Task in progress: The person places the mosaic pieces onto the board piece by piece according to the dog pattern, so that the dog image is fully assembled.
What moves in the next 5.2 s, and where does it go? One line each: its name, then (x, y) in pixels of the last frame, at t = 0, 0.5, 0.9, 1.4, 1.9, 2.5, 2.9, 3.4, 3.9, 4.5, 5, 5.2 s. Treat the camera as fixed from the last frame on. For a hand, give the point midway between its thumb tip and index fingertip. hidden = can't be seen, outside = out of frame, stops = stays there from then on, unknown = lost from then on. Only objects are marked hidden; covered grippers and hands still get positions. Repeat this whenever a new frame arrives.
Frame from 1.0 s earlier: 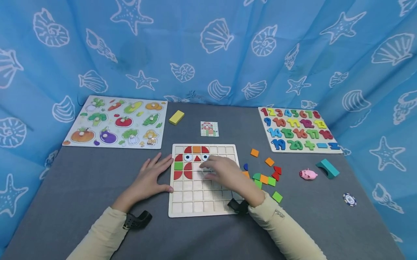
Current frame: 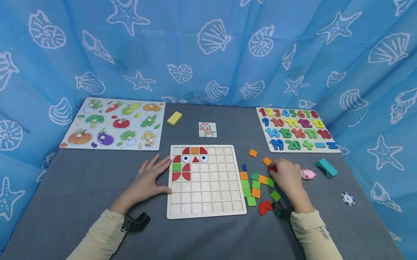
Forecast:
red quarter-circle tile: (272, 169) (266, 168) (263, 169) (256, 164) (207, 167) stops
red quarter-circle tile: (274, 177) (274, 177) (274, 177) (274, 177) (274, 177) (274, 177) (274, 177) (277, 175) (218, 170) (206, 175) stops
right hand: (274, 170) (270, 170) (266, 169) (257, 165) (210, 168) (219, 166) (275, 179) (278, 177) (220, 172) (207, 178) (212, 173) (237, 165)

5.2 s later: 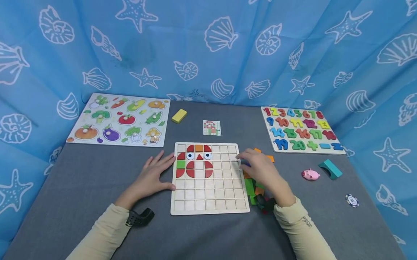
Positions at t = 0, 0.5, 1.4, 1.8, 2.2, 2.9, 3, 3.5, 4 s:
orange square tile: (270, 158) (270, 159) (203, 173) stops
light green square tile: (274, 181) (274, 181) (274, 181) (274, 181) (272, 179) (269, 176) (257, 174) (202, 184) (200, 183)
right hand: (241, 164) (272, 160) (205, 175) (206, 174) (251, 169) (271, 178) (258, 177) (204, 186) (212, 182)

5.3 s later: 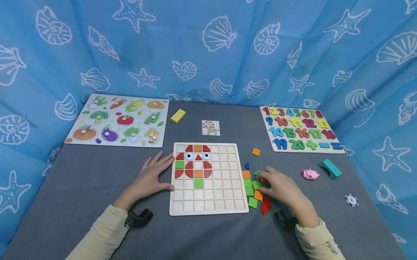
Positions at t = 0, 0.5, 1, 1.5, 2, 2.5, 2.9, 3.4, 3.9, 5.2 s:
light green square tile: (257, 184) (230, 184) (200, 193) stops
light green square tile: (248, 183) (248, 183) (248, 183) (248, 183) (248, 183) (248, 183) (250, 183) (200, 205) stops
orange square tile: (246, 174) (246, 174) (246, 174) (246, 174) (246, 174) (246, 174) (246, 174) (246, 174) (246, 174) (228, 173)
right hand: (260, 187) (233, 186) (203, 195) (206, 196) (247, 185) (250, 186) (250, 186) (203, 207) (202, 209) (230, 175)

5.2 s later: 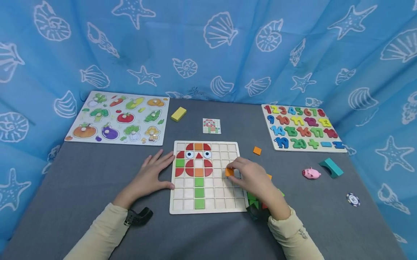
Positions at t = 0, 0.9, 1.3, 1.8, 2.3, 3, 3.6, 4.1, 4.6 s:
orange square tile: (229, 172) (209, 182) stops
orange square tile: (269, 176) (268, 178) (267, 178) (230, 183) (209, 192) stops
orange square tile: (257, 150) (257, 150) (257, 150) (257, 150) (257, 150) (257, 150) (230, 168) (218, 181) (218, 182)
right hand: (231, 174) (248, 171) (270, 181) (233, 185) (210, 194) (260, 152) (233, 170) (221, 183) (260, 192)

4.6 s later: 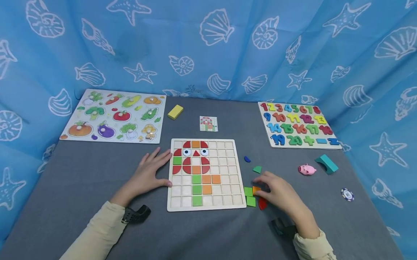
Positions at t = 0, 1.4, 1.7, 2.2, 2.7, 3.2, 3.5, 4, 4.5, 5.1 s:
orange square tile: (257, 191) (217, 189) stops
dark green quarter-circle tile: (257, 170) (257, 170) (257, 170) (256, 169) (247, 169) (230, 178) (225, 178) stops
light green square tile: (248, 191) (248, 191) (248, 191) (248, 191) (248, 191) (248, 191) (248, 191) (248, 191) (249, 187) (226, 188)
right hand: (257, 188) (241, 177) (266, 170) (258, 171) (248, 171) (231, 179) (226, 181) (251, 189) (251, 189) (229, 192)

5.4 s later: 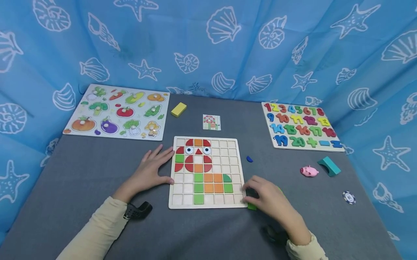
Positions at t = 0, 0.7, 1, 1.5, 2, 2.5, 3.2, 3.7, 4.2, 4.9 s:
light green square tile: (251, 206) (252, 201) (233, 199) (230, 199) stops
red quarter-circle tile: (266, 198) (266, 198) (266, 198) (266, 198) (266, 198) (259, 192) (242, 167) (215, 149) stops
right hand: (245, 196) (250, 203) (234, 202) (234, 198) (266, 197) (259, 195) (242, 169) (216, 152) (218, 152) (278, 189)

